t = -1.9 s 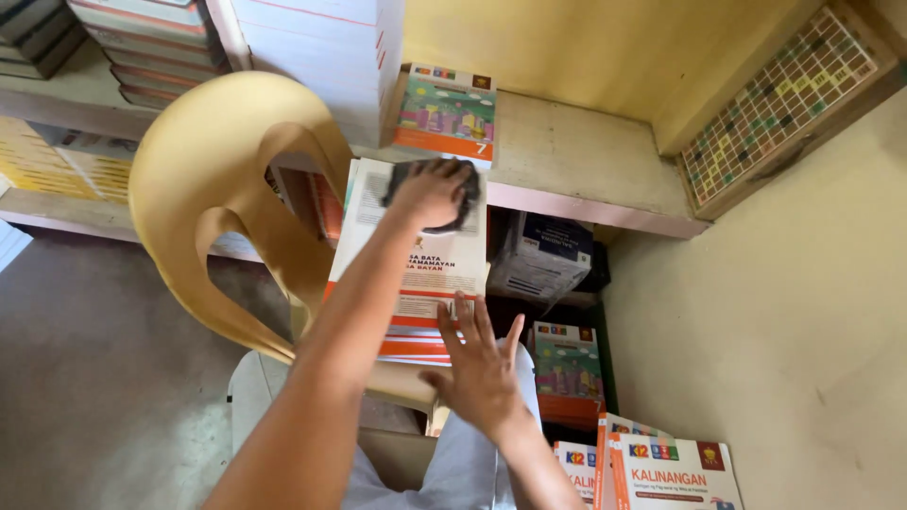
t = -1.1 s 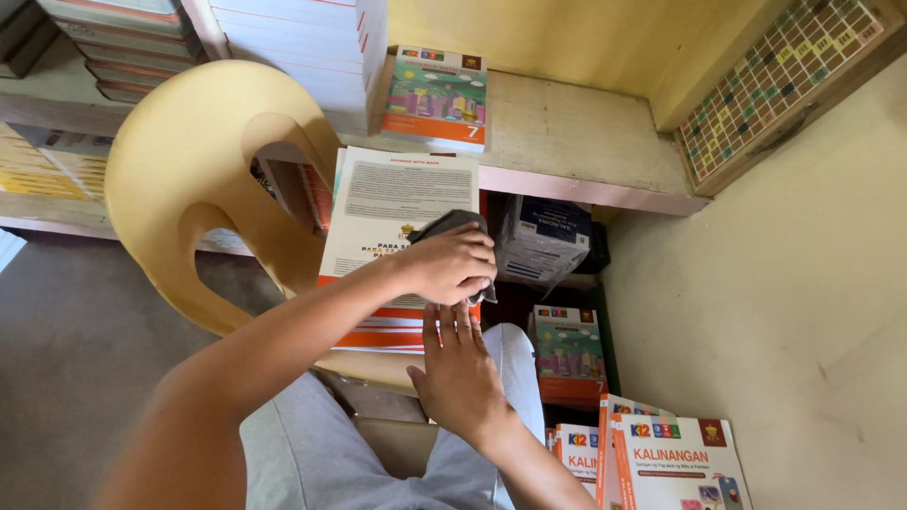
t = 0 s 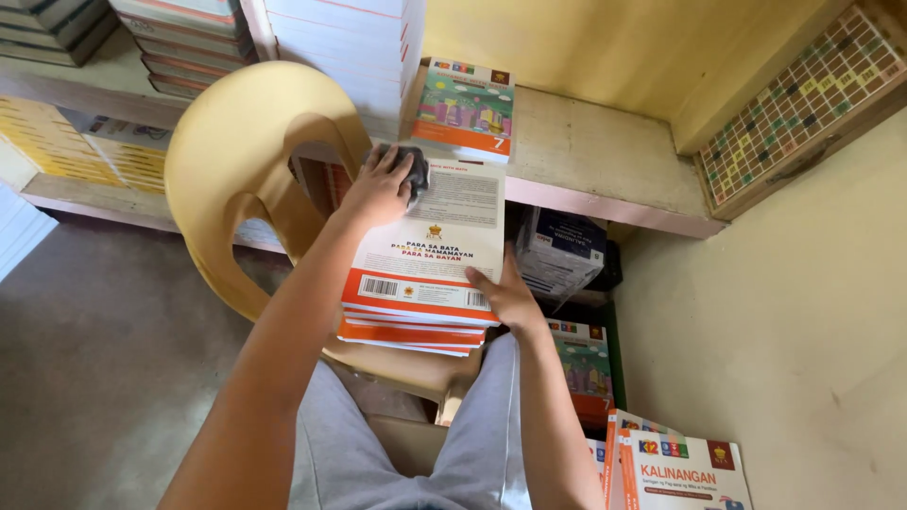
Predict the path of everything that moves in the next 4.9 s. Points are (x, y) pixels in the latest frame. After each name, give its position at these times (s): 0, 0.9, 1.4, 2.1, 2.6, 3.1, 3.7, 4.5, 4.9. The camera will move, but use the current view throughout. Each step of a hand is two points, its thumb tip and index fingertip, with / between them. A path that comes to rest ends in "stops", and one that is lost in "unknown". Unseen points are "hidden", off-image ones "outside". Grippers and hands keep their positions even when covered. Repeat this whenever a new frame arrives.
dark gray cleaning cloth: (398, 174) (421, 225) (419, 246) stops
Advance with Math 7 textbook: (432, 238) (563, 220) (475, 175) (419, 229) (420, 232) (477, 127) (483, 97) (466, 117) (464, 115)
left hand: (412, 186)/(413, 160) (456, 226)/(450, 196) (402, 176)/(426, 175) (377, 238)/(360, 210) (379, 282)/(342, 229) (437, 193)/(404, 114) (456, 119)/(442, 97) (423, 163)/(437, 136) (423, 167)/(440, 139)
right hand: (462, 272)/(488, 241) (614, 229)/(628, 208) (458, 185)/(467, 164) (456, 260)/(476, 233) (470, 269)/(488, 233) (542, 198)/(569, 165) (526, 133)/(533, 113) (478, 186)/(490, 142) (483, 182)/(493, 140)

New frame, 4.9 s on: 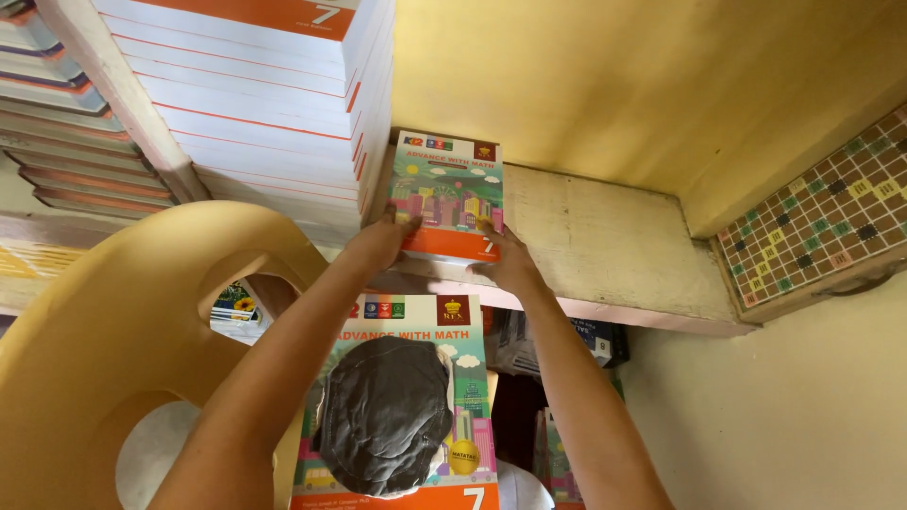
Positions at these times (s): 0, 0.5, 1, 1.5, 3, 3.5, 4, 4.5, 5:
dark gray cleaning cloth: (384, 415) (384, 415) (384, 415) (384, 415) (405, 393) (404, 488) outside outside (379, 377)
Advance with Math 7 textbook: (401, 412) (401, 412) (401, 412) (401, 412) (412, 398) (405, 457) (402, 474) (405, 459) (407, 444)
left hand: (401, 248)/(419, 215) (386, 229)/(415, 210) (384, 236)/(415, 218) (388, 233)/(412, 218) (440, 376)/(437, 328) (438, 464)/(432, 400) (437, 495)/(420, 427) (394, 496)/(371, 446) (404, 360)/(394, 310)
right hand: (471, 274)/(481, 223) (471, 268)/(480, 221) (471, 270)/(480, 222) (473, 271)/(480, 225) (481, 351)/(494, 305) (483, 400)/(493, 356) (482, 412)/(493, 367) (473, 422)/(491, 373) (478, 437)/(494, 384)

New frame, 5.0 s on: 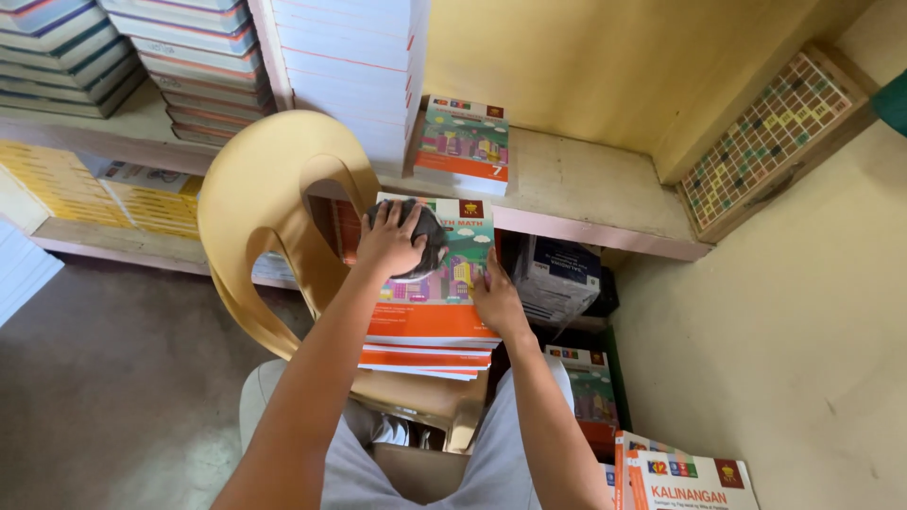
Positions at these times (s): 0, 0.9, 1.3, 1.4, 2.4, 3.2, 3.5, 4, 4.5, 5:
dark gray cleaning cloth: (408, 239) (400, 300) (399, 325) (398, 323) (404, 232) (400, 273) (395, 308) (400, 280) (403, 225) (400, 244)
left hand: (425, 237)/(417, 207) (418, 303)/(412, 263) (414, 329)/(409, 295) (415, 330)/(410, 295) (424, 224)/(413, 199) (418, 280)/(410, 245) (412, 315)/(408, 278) (416, 282)/(403, 248) (417, 217)/(404, 196) (416, 241)/(402, 215)

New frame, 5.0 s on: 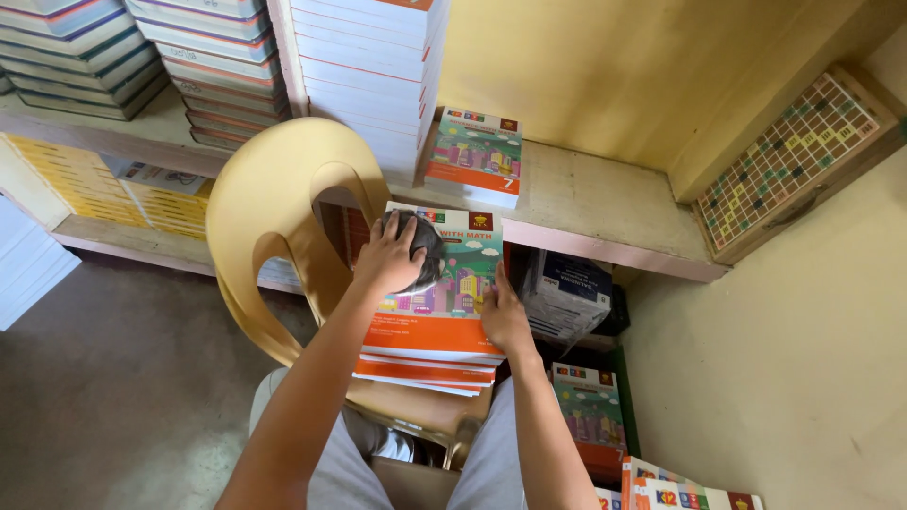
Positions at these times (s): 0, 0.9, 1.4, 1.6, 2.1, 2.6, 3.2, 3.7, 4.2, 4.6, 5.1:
dark gray cleaning cloth: (408, 251) (406, 293) (409, 238) (449, 230) (470, 239) (407, 237) (397, 327) (472, 320) (474, 254) (465, 235) (408, 218)
left hand: (424, 249)/(411, 222) (431, 290)/(412, 258) (432, 229)/(413, 208) (479, 227)/(464, 203) (491, 239)/(493, 216) (423, 235)/(425, 211) (415, 331)/(421, 294) (498, 325)/(509, 291) (500, 256)/(500, 231) (489, 230)/(483, 209) (411, 210)/(399, 188)
right hand: (489, 291)/(498, 265) (489, 291)/(499, 264) (485, 294)/(496, 264) (484, 292)/(517, 256) (485, 291)/(522, 258) (485, 287)/(515, 257) (490, 289)/(513, 258) (549, 289)/(557, 253) (502, 279)/(524, 243) (478, 286)/(508, 252) (491, 292)/(508, 253)

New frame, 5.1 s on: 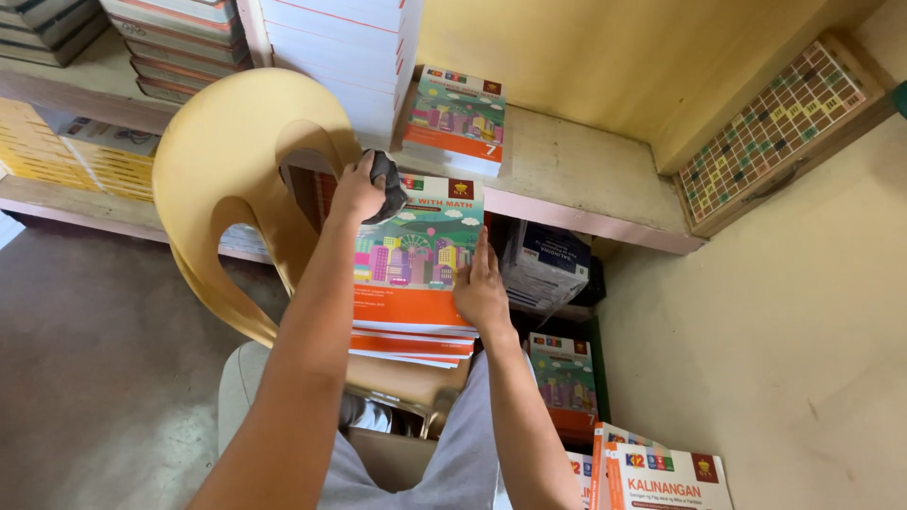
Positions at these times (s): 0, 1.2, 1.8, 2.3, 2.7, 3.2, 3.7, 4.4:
dark gray cleaning cloth: (378, 187) (418, 305) (458, 281) (459, 205) (390, 188) (359, 220) (336, 285) (321, 272)
left hand: (381, 178)/(369, 154) (447, 330)/(466, 284) (490, 297)/(492, 280) (494, 204)/(483, 192) (408, 179)/(387, 175) (372, 211)/(345, 190) (350, 269)/(335, 244) (314, 228)/(326, 242)
right hand: (464, 266)/(483, 226) (542, 271)/(508, 230) (478, 360)/(458, 328) (429, 336)/(432, 327) (422, 331)/(428, 325) (418, 331)/(426, 323) (421, 333)/(435, 313) (358, 312)/(355, 263)

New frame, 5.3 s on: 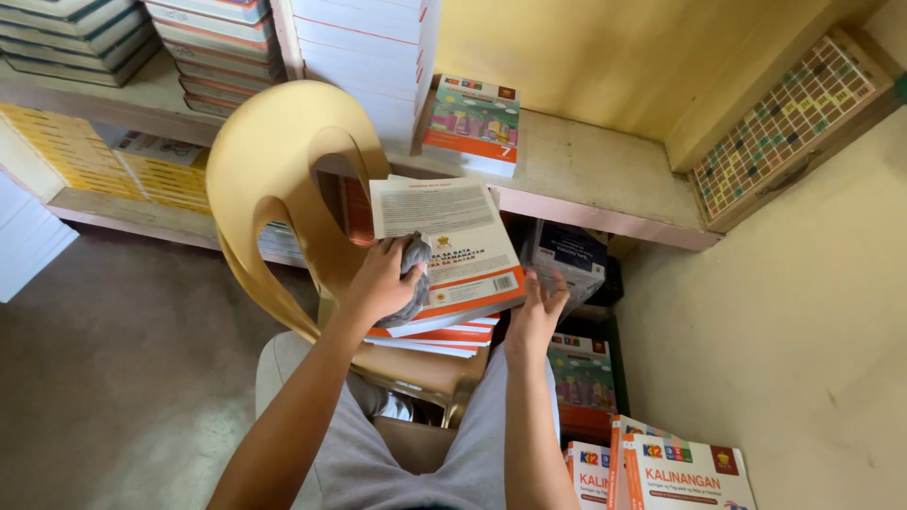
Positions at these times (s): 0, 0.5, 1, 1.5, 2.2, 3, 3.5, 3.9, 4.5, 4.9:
dark gray cleaning cloth: (402, 278) (403, 278) (399, 270) (390, 280) (405, 200) (455, 202) (398, 189) (383, 252) (374, 298) (434, 305)
Advance with Math 7 textbook: (444, 249) (441, 254) (435, 246) (437, 243) (438, 247) (428, 250) stops
left hand: (424, 268)/(411, 241) (429, 277)/(413, 248) (419, 275)/(411, 238) (421, 285)/(415, 246) (442, 193)/(422, 179) (481, 199)/(473, 186) (408, 182)/(391, 162) (389, 250)/(364, 214) (410, 326)/(405, 281) (461, 330)/(480, 289)
right hand: (529, 273)/(549, 270) (500, 287)/(510, 263) (492, 281)/(503, 257) (487, 273)/(503, 246) (482, 273)/(502, 244) (479, 277)/(496, 248) (473, 278)/(490, 251) (478, 277)/(494, 251) (495, 259)/(496, 248) (521, 260)/(508, 238)

